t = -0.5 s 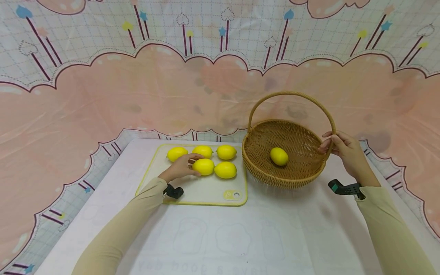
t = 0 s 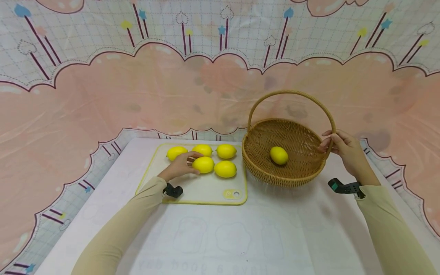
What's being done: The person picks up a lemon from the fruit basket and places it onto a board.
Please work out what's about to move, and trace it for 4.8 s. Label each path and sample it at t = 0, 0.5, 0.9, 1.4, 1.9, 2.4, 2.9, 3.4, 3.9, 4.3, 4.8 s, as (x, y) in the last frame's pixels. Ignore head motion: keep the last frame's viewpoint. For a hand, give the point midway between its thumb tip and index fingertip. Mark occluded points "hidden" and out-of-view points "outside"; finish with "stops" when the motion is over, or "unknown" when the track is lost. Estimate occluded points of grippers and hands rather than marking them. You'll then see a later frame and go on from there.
left hand: (198, 164) (196, 165) (196, 166) (197, 166) (197, 166) (197, 165) (195, 164) (197, 166) (197, 165) (201, 151) (244, 136)

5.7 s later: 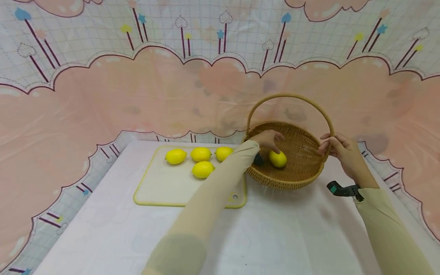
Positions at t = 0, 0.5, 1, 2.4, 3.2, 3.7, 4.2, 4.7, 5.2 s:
yellow lemon: (278, 158) (278, 158) (276, 161) (277, 169) (282, 157) (281, 142) (269, 139) (234, 141) (191, 146)
left hand: (277, 146) (277, 153) (274, 157) (275, 168) (279, 158) (277, 143) (266, 137) (230, 140) (188, 146)

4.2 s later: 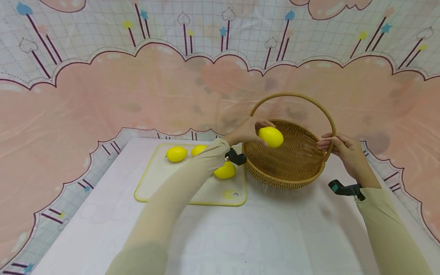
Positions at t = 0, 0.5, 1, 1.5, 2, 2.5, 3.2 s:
yellow lemon: (271, 137) (236, 139) (193, 144) (178, 161) (176, 169) (173, 170) hidden
left hand: (267, 136) (231, 138) (189, 144) (173, 159) (171, 167) (169, 168) unknown

